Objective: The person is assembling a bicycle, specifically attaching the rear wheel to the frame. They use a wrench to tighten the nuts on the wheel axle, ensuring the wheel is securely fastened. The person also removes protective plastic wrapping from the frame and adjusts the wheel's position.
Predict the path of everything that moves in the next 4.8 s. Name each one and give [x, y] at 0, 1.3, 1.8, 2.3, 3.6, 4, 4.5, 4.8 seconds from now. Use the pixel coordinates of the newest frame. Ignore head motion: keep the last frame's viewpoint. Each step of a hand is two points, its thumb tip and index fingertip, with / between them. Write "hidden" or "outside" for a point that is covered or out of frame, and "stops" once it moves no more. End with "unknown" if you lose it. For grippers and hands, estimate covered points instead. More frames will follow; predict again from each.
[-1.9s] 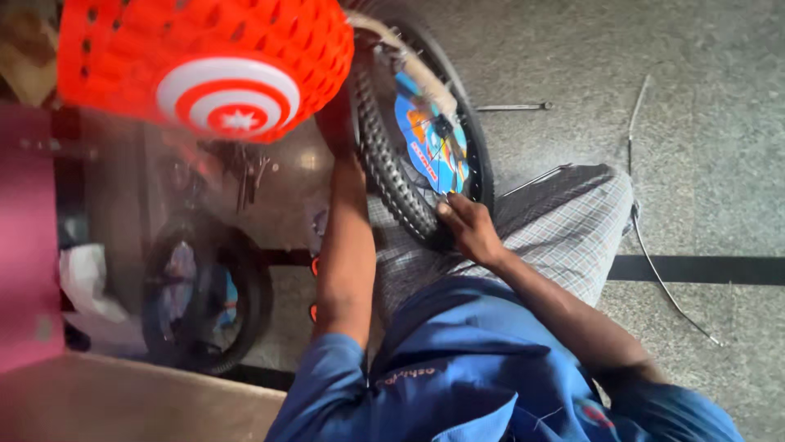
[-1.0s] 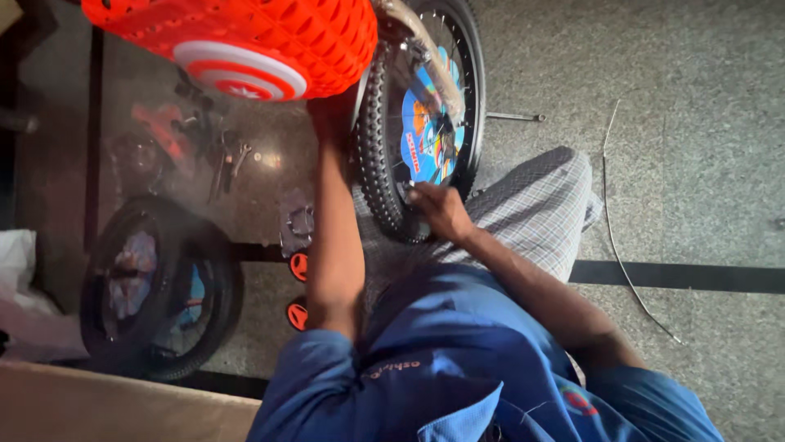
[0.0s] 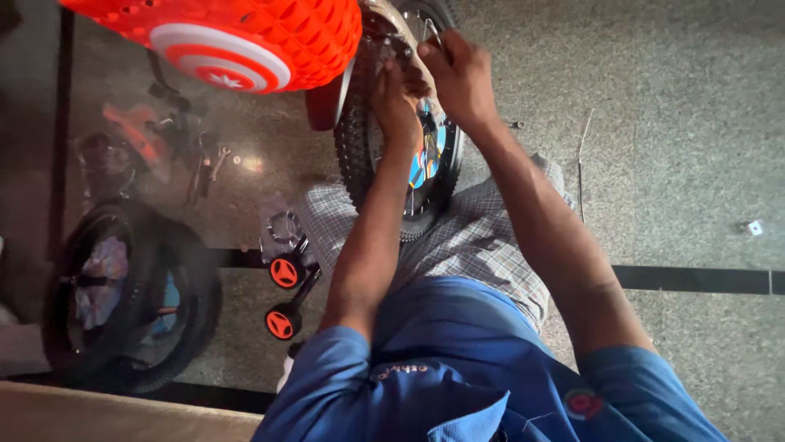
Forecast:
small silver wrench: [434, 36] [434, 77] [431, 90] [434, 81] [431, 53] [438, 55] [435, 91] [428, 94]
left hand: [387, 61]/[412, 62] [400, 64]/[432, 69] [403, 65]/[429, 72] [408, 63]/[432, 73] [413, 70]/[432, 66] [411, 64]/[420, 53] [398, 69]/[423, 72] [406, 64]/[420, 82]
right hand: [427, 48]/[436, 56] [436, 60]/[423, 73] [438, 65]/[424, 72] [431, 62]/[427, 75] [435, 61]/[444, 61] [432, 59]/[448, 66] [434, 71]/[423, 85] [432, 70]/[424, 83]

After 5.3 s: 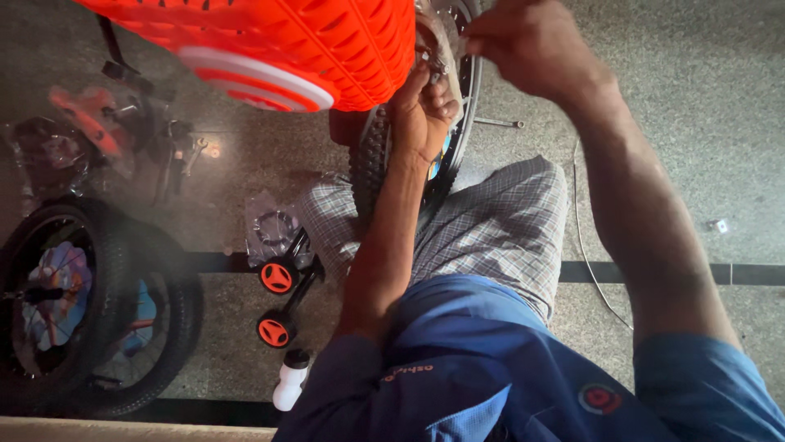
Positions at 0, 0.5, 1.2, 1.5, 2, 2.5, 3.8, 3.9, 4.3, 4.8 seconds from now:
small silver wrench: [464, 47] [446, 101] [520, 67] [457, 63] [468, 46] [461, 62] hidden hidden [548, 27] [473, 109]
left hand: [421, 68]/[428, 72] [421, 62]/[424, 65] [419, 58]/[423, 74] [415, 61]/[423, 78] [415, 63]/[429, 70] [417, 65]/[427, 73] [414, 70]/[421, 64] [412, 66]/[421, 60] [427, 74]/[445, 81] [466, 109]/[454, 103]
right hand: [466, 44]/[464, 41] [471, 117]/[465, 110] [493, 83]/[495, 78] [450, 69]/[458, 58] [461, 60]/[469, 66] [464, 60]/[464, 53] [401, 54]/[401, 30] [402, 53]/[405, 30] [571, 45]/[562, 32] [486, 119]/[476, 126]

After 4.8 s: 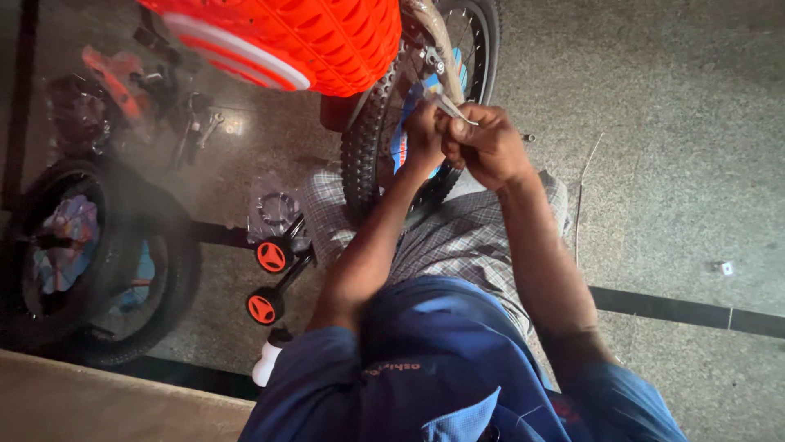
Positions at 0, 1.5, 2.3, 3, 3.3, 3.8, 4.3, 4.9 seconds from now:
small silver wrench: [451, 107] [450, 48] [467, 90] [430, 101] [433, 94] [433, 97] [428, 78] [486, 87]
left hand: [459, 112]/[449, 104] [460, 119]/[442, 89] [413, 94]/[436, 88] [402, 72]/[430, 82] [403, 71]/[428, 81] [401, 71]/[424, 89] [397, 75]/[420, 64] [399, 74]/[424, 69]
right hand: [463, 119]/[453, 124] [427, 78]/[443, 40] [468, 89]/[460, 95] [436, 83]/[417, 82] [439, 87]/[422, 89] [437, 83]/[424, 88] [431, 77]/[428, 96] [478, 91]/[475, 83]

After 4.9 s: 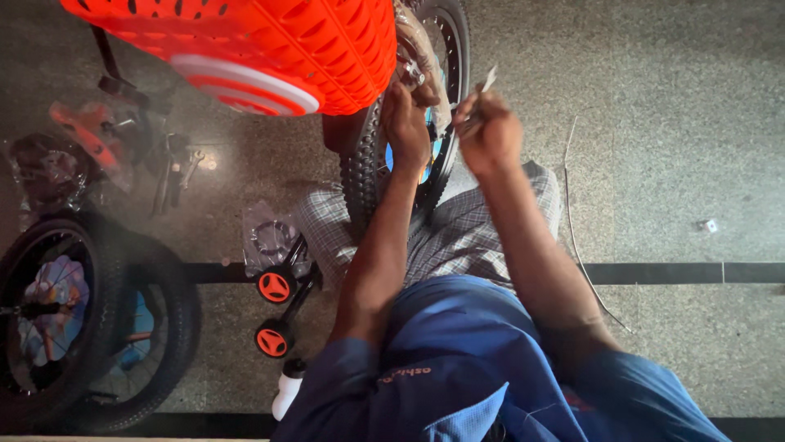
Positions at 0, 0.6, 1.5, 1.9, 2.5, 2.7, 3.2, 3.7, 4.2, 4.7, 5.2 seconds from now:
small silver wrench: [485, 88] [477, 67] [418, 68] [463, 46] [447, 50] [444, 50] [451, 50] [458, 51] [471, 54] stops
left hand: [393, 86]/[417, 79] [394, 82]/[416, 80] [399, 80]/[412, 67] [395, 80]/[407, 64] [411, 122]/[430, 119] [420, 129]/[437, 133] [417, 129]/[431, 124] [423, 123]/[431, 118] [423, 125]/[431, 115] [414, 117]/[422, 96] [413, 99]/[414, 80]
right hand: [477, 94]/[473, 86] [454, 82]/[456, 79] [423, 75]/[431, 71] [435, 71]/[446, 55] [425, 80]/[433, 50] [422, 82]/[432, 51] [426, 83]/[438, 60] [429, 79]/[446, 54] [442, 76]/[462, 53] [438, 83]/[461, 63] [441, 83]/[461, 60]

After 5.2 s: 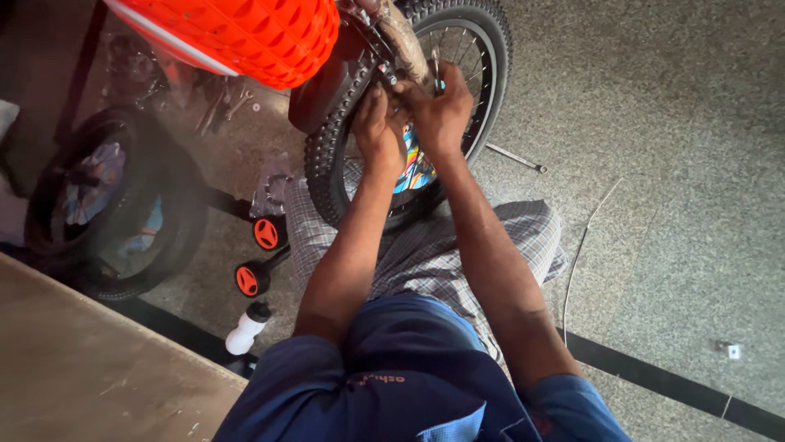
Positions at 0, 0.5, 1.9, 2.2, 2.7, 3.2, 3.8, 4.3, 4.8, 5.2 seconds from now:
small silver wrench: [437, 69] [436, 71] [458, 82] [415, 84] [408, 77] [405, 75] [412, 73] [416, 70] [420, 78] [416, 82]
left hand: [376, 91]/[388, 75] [376, 90]/[390, 76] [376, 86]/[394, 69] [375, 86]/[394, 71] [376, 88]/[399, 73] [379, 87]/[401, 75] [384, 78]/[403, 73] [387, 76]/[400, 71] [383, 76]/[398, 70] [381, 80]/[397, 77]
right hand: [400, 83]/[428, 68] [400, 84]/[431, 64] [459, 91]/[454, 79] [427, 89]/[422, 76] [410, 79]/[410, 69] [409, 72]/[412, 68] [407, 78]/[414, 67] [411, 77]/[422, 60] [417, 74]/[428, 66] [419, 79]/[429, 73]

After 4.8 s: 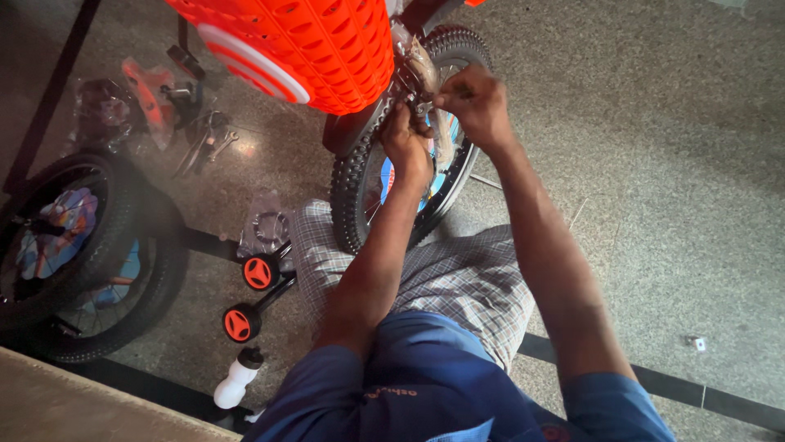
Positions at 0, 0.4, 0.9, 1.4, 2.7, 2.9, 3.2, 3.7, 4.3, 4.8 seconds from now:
small silver wrench: [439, 103] [432, 108] [440, 106] [441, 99] [459, 96] [478, 101] [458, 129] [460, 164] [448, 130] [450, 107]
left hand: [399, 103]/[411, 99] [397, 107]/[409, 105] [398, 107]/[412, 110] [401, 105]/[415, 115] [414, 112]/[420, 108] [434, 112]/[433, 113] [426, 113]/[425, 106] [419, 112]/[407, 94] [396, 113]/[409, 102] [407, 107]/[418, 107]
right hand: [437, 100]/[446, 93] [435, 105]/[444, 100] [437, 109]/[450, 98] [437, 105]/[450, 93] [464, 104]/[465, 112] [469, 111]/[470, 115] [447, 134]/[450, 135] [456, 176]/[454, 181] [459, 137]/[455, 136] [456, 105]/[458, 100]

